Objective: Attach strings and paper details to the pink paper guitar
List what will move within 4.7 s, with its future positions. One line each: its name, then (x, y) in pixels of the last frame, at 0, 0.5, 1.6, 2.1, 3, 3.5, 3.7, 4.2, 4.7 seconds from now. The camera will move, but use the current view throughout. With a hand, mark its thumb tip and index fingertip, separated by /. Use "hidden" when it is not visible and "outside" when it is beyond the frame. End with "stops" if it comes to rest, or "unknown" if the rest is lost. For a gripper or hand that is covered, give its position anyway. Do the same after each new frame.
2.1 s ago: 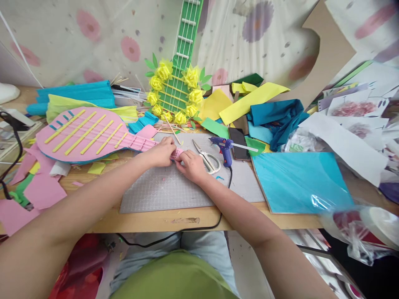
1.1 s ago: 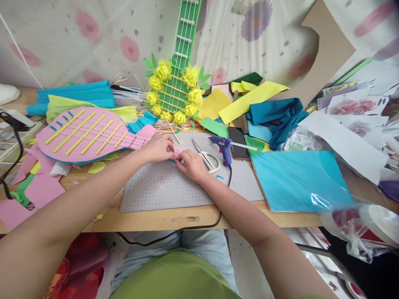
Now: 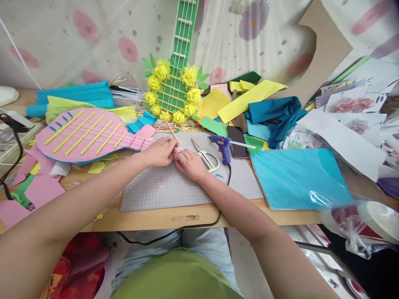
left hand: (169, 156)/(176, 149) (173, 155)/(178, 145) (172, 155)/(178, 147) (172, 152)/(175, 149) (173, 152)/(174, 150) (171, 152)/(177, 152) (173, 159)/(178, 157) (175, 156)/(181, 148) (176, 154)/(181, 144)
right hand: (176, 159)/(177, 162) (176, 157)/(177, 159) (177, 158)/(178, 157) (177, 161)/(178, 164) (176, 160)/(176, 162) (183, 162)/(183, 163) (187, 159)/(186, 161) (184, 160)/(184, 162) (178, 162)/(179, 165)

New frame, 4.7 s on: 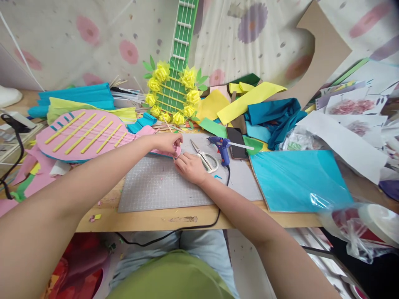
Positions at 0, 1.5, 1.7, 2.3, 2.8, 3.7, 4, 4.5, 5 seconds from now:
pink paper guitar: (100, 137) (100, 136) (100, 136) (98, 136) (96, 137) (94, 146) (96, 146) stops
blue hot glue gun: (223, 146) (223, 146) (223, 146) (223, 146) (223, 146) (223, 142) (203, 146) (200, 145) (198, 144)
left hand: (175, 155)/(181, 145) (171, 160)/(179, 142) (176, 158)/(181, 142) (175, 160)/(180, 140) (168, 155)/(171, 135) (171, 139)/(169, 132) (177, 150)/(175, 138) (176, 148)/(176, 140) (173, 147)/(176, 139)
right hand: (177, 162)/(178, 166) (184, 154)/(184, 154) (182, 155)/(181, 155) (194, 149)/(194, 151) (195, 132)/(196, 130) (216, 146)/(219, 148) (201, 149)/(204, 158) (194, 147)/(201, 156) (192, 146)/(201, 154)

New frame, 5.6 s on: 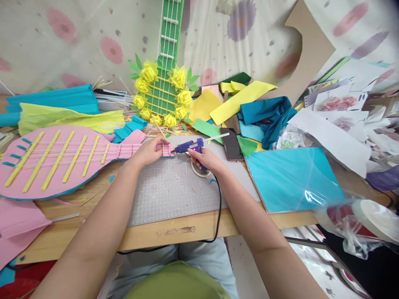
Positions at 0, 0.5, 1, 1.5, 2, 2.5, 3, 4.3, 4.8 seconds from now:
blue hot glue gun: (193, 147) (193, 147) (193, 149) (192, 149) (194, 147) (214, 141) (214, 141) (212, 142) (212, 143)
left hand: (160, 152)/(169, 144) (160, 152)/(169, 144) (160, 150)/(169, 144) (160, 151)/(169, 144) (162, 151)/(169, 144) (168, 148)/(169, 142) (167, 150)/(169, 145) (168, 151)/(171, 143) (169, 148)/(169, 132)
right hand: (187, 150)/(195, 159) (187, 149)/(195, 159) (187, 152)/(194, 160) (187, 152)/(195, 161) (188, 149)/(194, 159) (210, 140)/(208, 149) (210, 140)/(209, 149) (205, 156)/(213, 154) (171, 155)/(171, 142)

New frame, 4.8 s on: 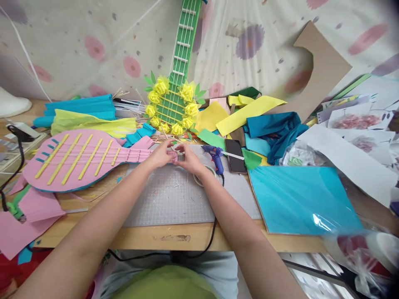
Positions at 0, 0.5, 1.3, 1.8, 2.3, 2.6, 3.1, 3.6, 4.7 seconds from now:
pink paper guitar: (93, 159) (95, 157) (95, 158) (95, 158) (95, 158) (94, 158) (94, 158) (92, 158) (96, 148)
left hand: (174, 155)/(175, 140) (166, 164)/(169, 150) (166, 164)/(168, 150) (166, 164)/(168, 150) (166, 164)/(168, 151) (165, 164)/(168, 151) (165, 164)/(167, 151) (165, 164)/(168, 150) (164, 151)/(164, 140)
right hand: (175, 162)/(176, 150) (175, 162)/(174, 152) (174, 163)/(173, 153) (174, 160)/(173, 150) (175, 160)/(174, 152) (176, 152)/(176, 148) (173, 152)/(174, 150) (175, 151)/(173, 151) (183, 154)/(182, 159)

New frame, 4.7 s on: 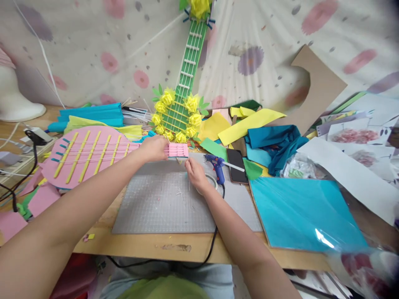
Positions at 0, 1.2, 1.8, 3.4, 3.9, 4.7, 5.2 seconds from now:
pink paper guitar: (106, 154) (163, 142) (172, 133) (163, 147) (164, 145) (160, 144) (162, 141)
left hand: (169, 159)/(169, 148) (156, 120)/(154, 118) (145, 134)/(149, 138) (133, 145)/(141, 145) (135, 141)/(145, 144) (132, 139)/(141, 144) (134, 138)/(134, 139)
right hand: (187, 162)/(185, 167) (180, 146)/(178, 145) (197, 135)/(192, 134) unknown

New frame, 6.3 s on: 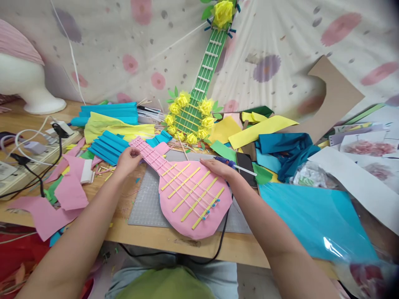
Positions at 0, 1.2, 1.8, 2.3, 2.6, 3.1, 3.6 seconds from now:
pink paper guitar: (182, 185) (181, 184) (181, 181) (175, 153) (175, 153) (177, 151) (177, 151)
left hand: (144, 155)/(140, 153) (155, 158)/(167, 151) (170, 153)/(179, 145) (145, 129)/(145, 120) (146, 123)/(144, 117) (185, 156)/(183, 153) (171, 131)/(170, 135)
right hand: (199, 159)/(196, 165) (199, 160)/(196, 168) (202, 159)/(197, 166) (211, 151)/(200, 153) (211, 152)/(200, 155) (210, 151)/(202, 152) (209, 152)/(202, 152)

